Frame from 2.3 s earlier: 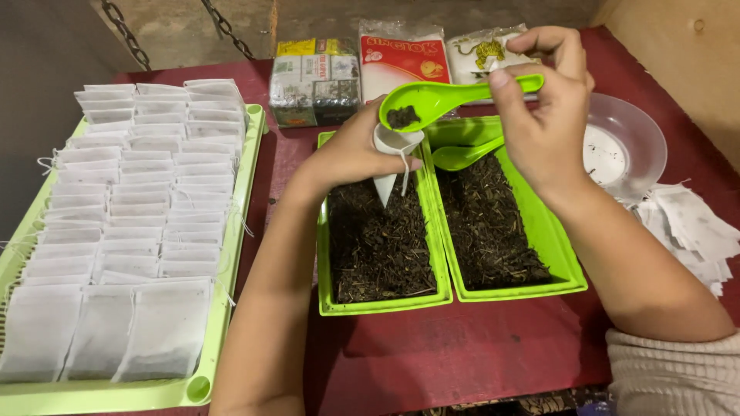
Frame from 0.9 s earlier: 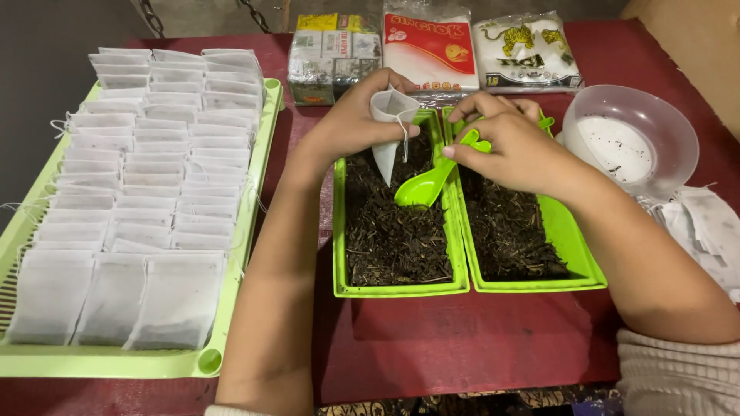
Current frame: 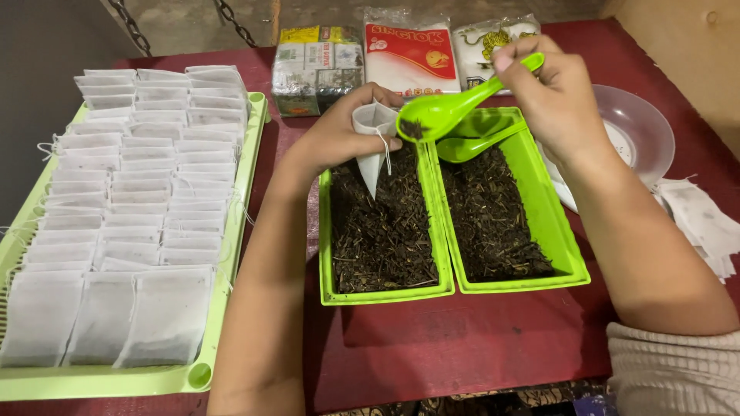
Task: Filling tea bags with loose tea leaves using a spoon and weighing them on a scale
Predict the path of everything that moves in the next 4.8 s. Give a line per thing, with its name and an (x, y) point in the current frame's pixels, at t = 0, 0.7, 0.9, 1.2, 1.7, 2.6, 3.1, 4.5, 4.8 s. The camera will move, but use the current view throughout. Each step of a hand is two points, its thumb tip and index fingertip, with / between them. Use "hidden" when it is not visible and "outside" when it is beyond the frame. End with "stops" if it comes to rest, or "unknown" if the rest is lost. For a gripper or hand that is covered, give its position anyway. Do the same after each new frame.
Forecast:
green plastic spoon: (462, 103) (444, 97) (452, 89) (463, 77) (455, 81) (413, 183) stops
white drawstring tea bag: (372, 144) (358, 123) (365, 127) (391, 143) (368, 113) (441, 105) (440, 98) (436, 120) (441, 129)
left hand: (397, 148)/(395, 112) (385, 123)/(365, 92) (391, 136)/(375, 95) (418, 152)/(413, 85) (398, 96)/(366, 75) (446, 136)/(412, 69) (431, 146)/(430, 119) (424, 139)/(426, 118) (423, 145)/(425, 118)
right hand: (499, 60)/(491, 68) (475, 84)/(475, 81) (497, 64)/(491, 71) (517, 48)/(504, 69) (485, 93)/(485, 80) (441, 136)/(431, 111) (438, 146)/(429, 121) (439, 144)/(437, 97) (435, 152)/(431, 118)

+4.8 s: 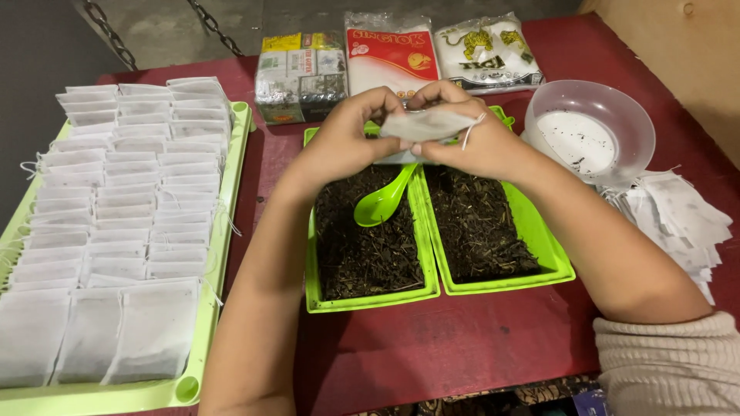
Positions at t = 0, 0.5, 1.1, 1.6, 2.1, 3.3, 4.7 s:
white drawstring tea bag: (421, 132) (415, 118) (416, 114) (403, 115) (401, 111) stops
left hand: (404, 148)/(404, 121) (408, 128)/(407, 123) (403, 148)/(394, 134) (395, 153)/(393, 135) (394, 148)/(393, 131) (400, 160)/(399, 138) (401, 156)/(400, 130)
right hand: (416, 155)/(410, 121) (415, 144)/(410, 117) (411, 141)/(408, 97) (409, 150)/(404, 132) (410, 147)/(408, 132) (409, 152)/(400, 135) (411, 145)/(404, 130)

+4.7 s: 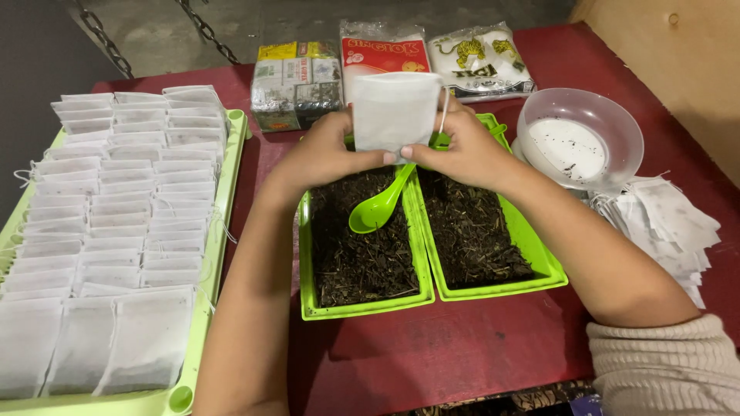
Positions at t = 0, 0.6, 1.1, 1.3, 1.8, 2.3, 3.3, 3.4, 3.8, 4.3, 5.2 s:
white drawstring tea bag: (394, 117) (395, 104) (390, 107) (393, 108) (399, 115) (394, 118) (400, 116) (399, 116) (395, 117) (392, 112) (499, 53)
left hand: (396, 163)/(394, 138) (388, 160)/(387, 138) (389, 157)/(390, 131) (388, 165)/(387, 140) (392, 164)/(392, 143) (391, 163)/(390, 146) (396, 160)/(391, 142) (395, 158)/(390, 141) (391, 158)/(385, 141) (389, 161)/(385, 144) (363, 110)/(361, 109)
right hand: (406, 152)/(399, 138) (407, 158)/(402, 143) (407, 157)/(401, 136) (407, 155)/(402, 136) (404, 158)/(396, 141) (403, 157)/(398, 141) (404, 157)/(396, 140) (402, 155)/(396, 135) (406, 164)/(398, 141) (413, 160)/(406, 145) (508, 87)/(503, 67)

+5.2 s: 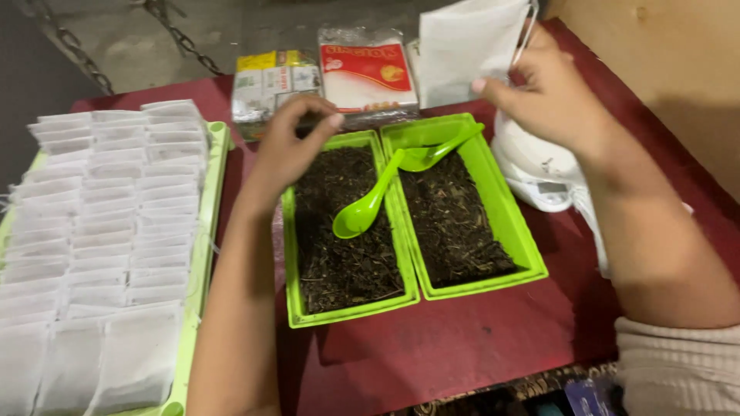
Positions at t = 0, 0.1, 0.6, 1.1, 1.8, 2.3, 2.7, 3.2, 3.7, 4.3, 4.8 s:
white drawstring tea bag: (468, 54) (502, 58) (549, 116) (562, 122) (551, 124) (551, 124) (551, 124) (551, 124) (551, 123) (554, 130) (525, 126)
left hand: (339, 117)/(337, 116) (331, 116)/(327, 117) (332, 137)/(325, 140) (336, 145)/(328, 148) (338, 149)/(330, 148) (340, 151)/(330, 149) (341, 151)/(332, 150) (343, 151)/(332, 149) (344, 152)/(333, 151) (344, 151)/(332, 150) (405, 156)/(396, 126)
right hand: (479, 87)/(472, 68) (514, 84)/(514, 86) (570, 138)/(571, 139) (585, 123)/(595, 128) (612, 110)/(611, 106) (606, 110)/(605, 111) (600, 115)/(599, 112) (588, 112)/(586, 100) (553, 99)/(544, 92) (559, 95)/(554, 97) (540, 90)/(538, 93)

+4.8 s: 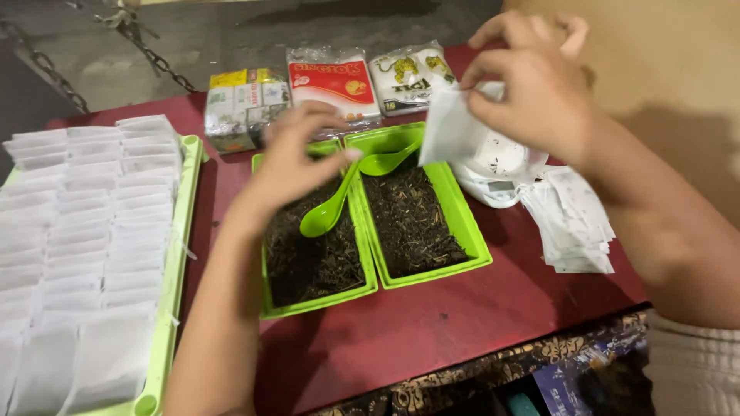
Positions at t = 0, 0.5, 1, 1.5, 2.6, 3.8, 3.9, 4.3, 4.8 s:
white drawstring tea bag: (457, 125) (311, 200) (190, 261) (14, 329) outside outside stops
left hand: (357, 154)/(350, 129) (318, 218)/(310, 224) (180, 287)/(172, 286) outside outside (296, 279)/(256, 222) (333, 274)/(295, 216) (392, 255)/(359, 205) (419, 223)/(380, 185)
right hand: (469, 94)/(469, 97) (323, 185)/(314, 123) (207, 277)/(205, 267) (171, 326)/(171, 317) (218, 367)/(159, 350) (324, 286)/(285, 233) (362, 259)/(336, 206) (520, 181)/(528, 180) (559, 191)/(562, 186)

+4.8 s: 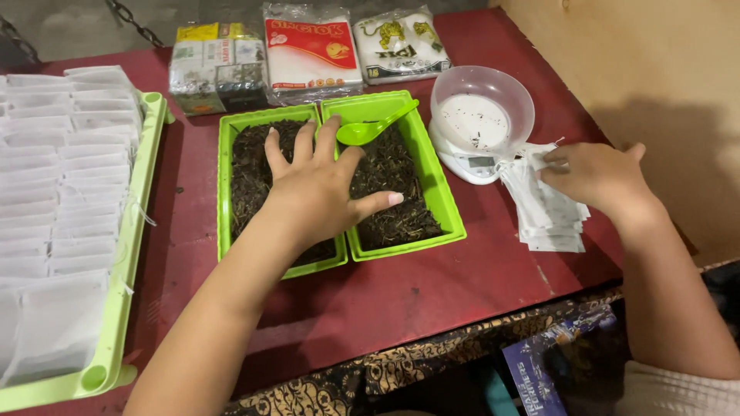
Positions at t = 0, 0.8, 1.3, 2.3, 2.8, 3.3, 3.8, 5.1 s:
white drawstring tea bag: hidden (505, 129) (309, 122) (293, 115) (295, 117) (306, 102) (317, 102) (321, 109)
left hand: (398, 195)/(359, 155) (332, 150)/(334, 118) (293, 125)/(284, 122) (296, 116)/(286, 123) (297, 122)/(270, 114) (290, 116)/(280, 120) (287, 125)/(284, 128) (300, 142)/(288, 139)
right hand: (542, 171)/(545, 166) (504, 114)/(509, 117) (307, 89)/(292, 38) (322, 132)/(335, 124) (326, 124)/(339, 125) (336, 111)/(348, 113) (342, 106)/(360, 110) (343, 109)/(353, 110)

